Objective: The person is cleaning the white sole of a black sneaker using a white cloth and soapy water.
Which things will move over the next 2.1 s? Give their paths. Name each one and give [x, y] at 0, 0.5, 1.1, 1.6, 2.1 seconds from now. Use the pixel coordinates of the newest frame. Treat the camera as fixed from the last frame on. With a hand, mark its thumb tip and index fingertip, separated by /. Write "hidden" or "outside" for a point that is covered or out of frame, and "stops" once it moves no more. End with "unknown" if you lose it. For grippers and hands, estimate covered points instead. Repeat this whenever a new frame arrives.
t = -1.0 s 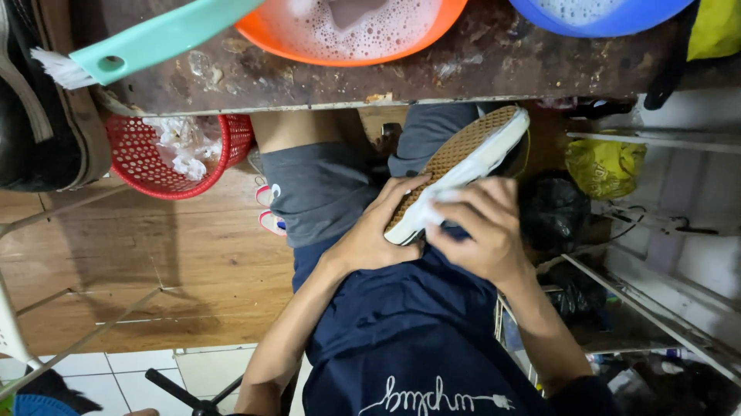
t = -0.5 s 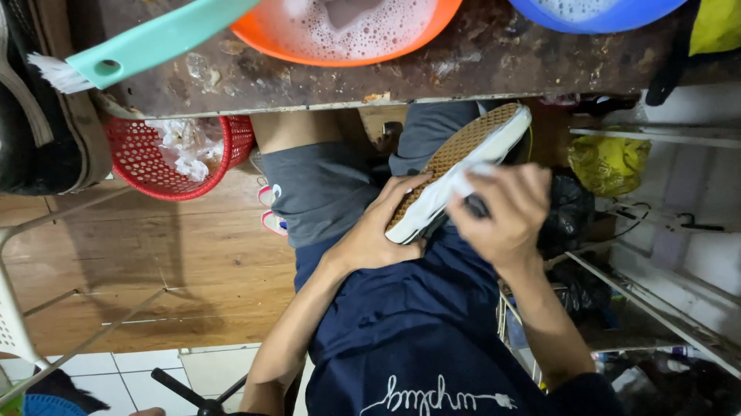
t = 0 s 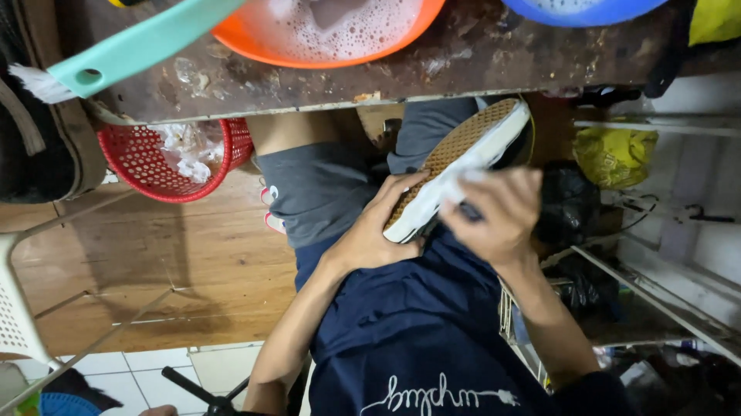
small white cloth: [460, 185] [427, 207] [428, 204] [534, 133] [522, 130]
right hand: [449, 191]/[458, 188] [427, 212]/[424, 213] [424, 204]/[425, 208] [529, 133]/[550, 130] [510, 131]/[521, 129]

